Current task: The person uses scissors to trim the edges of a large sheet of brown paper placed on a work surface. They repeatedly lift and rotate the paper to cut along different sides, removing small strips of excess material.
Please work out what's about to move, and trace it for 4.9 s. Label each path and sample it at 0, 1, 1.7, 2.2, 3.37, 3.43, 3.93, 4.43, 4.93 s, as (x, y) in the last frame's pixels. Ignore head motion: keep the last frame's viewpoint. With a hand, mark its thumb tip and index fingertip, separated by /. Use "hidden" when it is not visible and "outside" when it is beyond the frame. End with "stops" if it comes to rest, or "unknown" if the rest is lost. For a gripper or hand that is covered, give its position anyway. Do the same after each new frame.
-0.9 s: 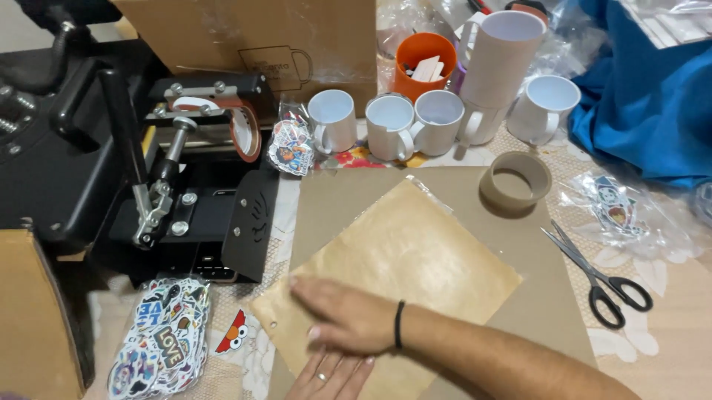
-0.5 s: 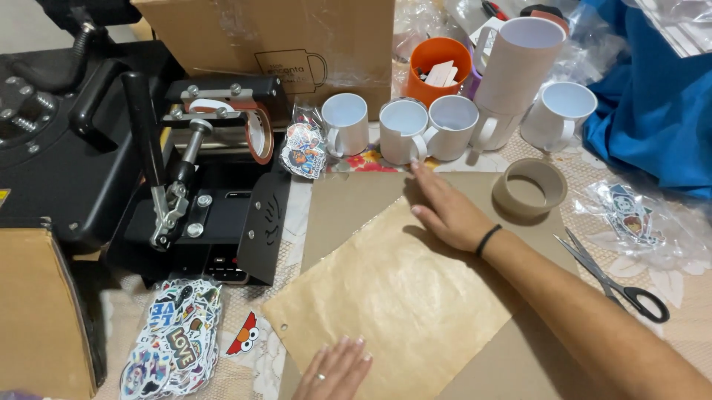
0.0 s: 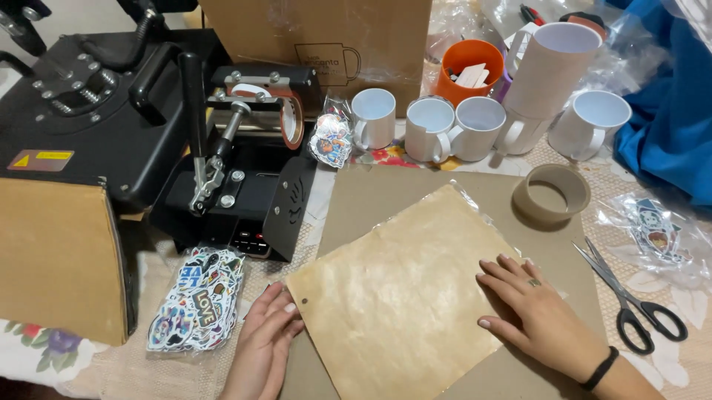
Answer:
large brown paper sheet: (407, 294) (417, 210) (347, 193) (285, 216) (303, 178) (302, 173) (336, 187) (419, 244) (419, 244)
black-handled scissors: (622, 294) (622, 294) (624, 295) (636, 312) (525, 308) (534, 306) (561, 315) (575, 348) (526, 368)
left hand: (290, 308)/(283, 284) (417, 375)/(437, 310) (403, 276)/(414, 305) (398, 275)/(415, 303) (367, 282)/(388, 292) (366, 282)/(387, 292) (381, 282)/(397, 313) unknown
right hand: (480, 322)/(477, 279) (519, 266)/(515, 231) (644, 332)/(636, 295) (648, 335)/(642, 310) (538, 316)/(499, 299) (527, 312)/(502, 304) (587, 345)/(522, 304) (667, 392)/(532, 366) (595, 399)/(493, 390)

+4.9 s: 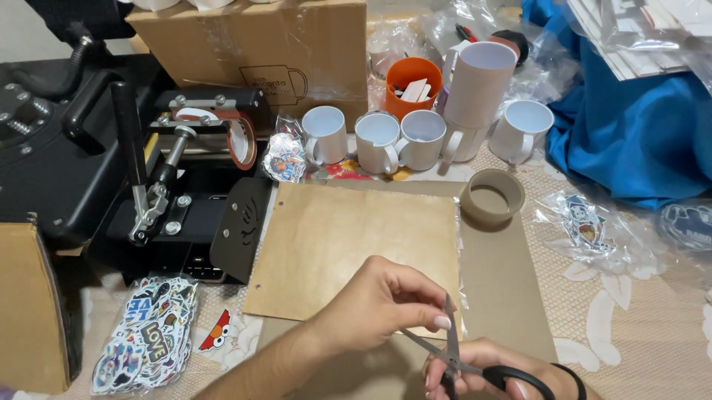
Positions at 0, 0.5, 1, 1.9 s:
black-handled scissors: (454, 362) (516, 296) (532, 294) (520, 286)
left hand: (445, 321)/(451, 311) (359, 263)/(360, 279) (404, 263)/(420, 246) (369, 363)/(369, 335)
right hand: (508, 384)/(434, 388) (522, 327)/(515, 297) (419, 327)/(438, 255) (513, 314)/(520, 278)

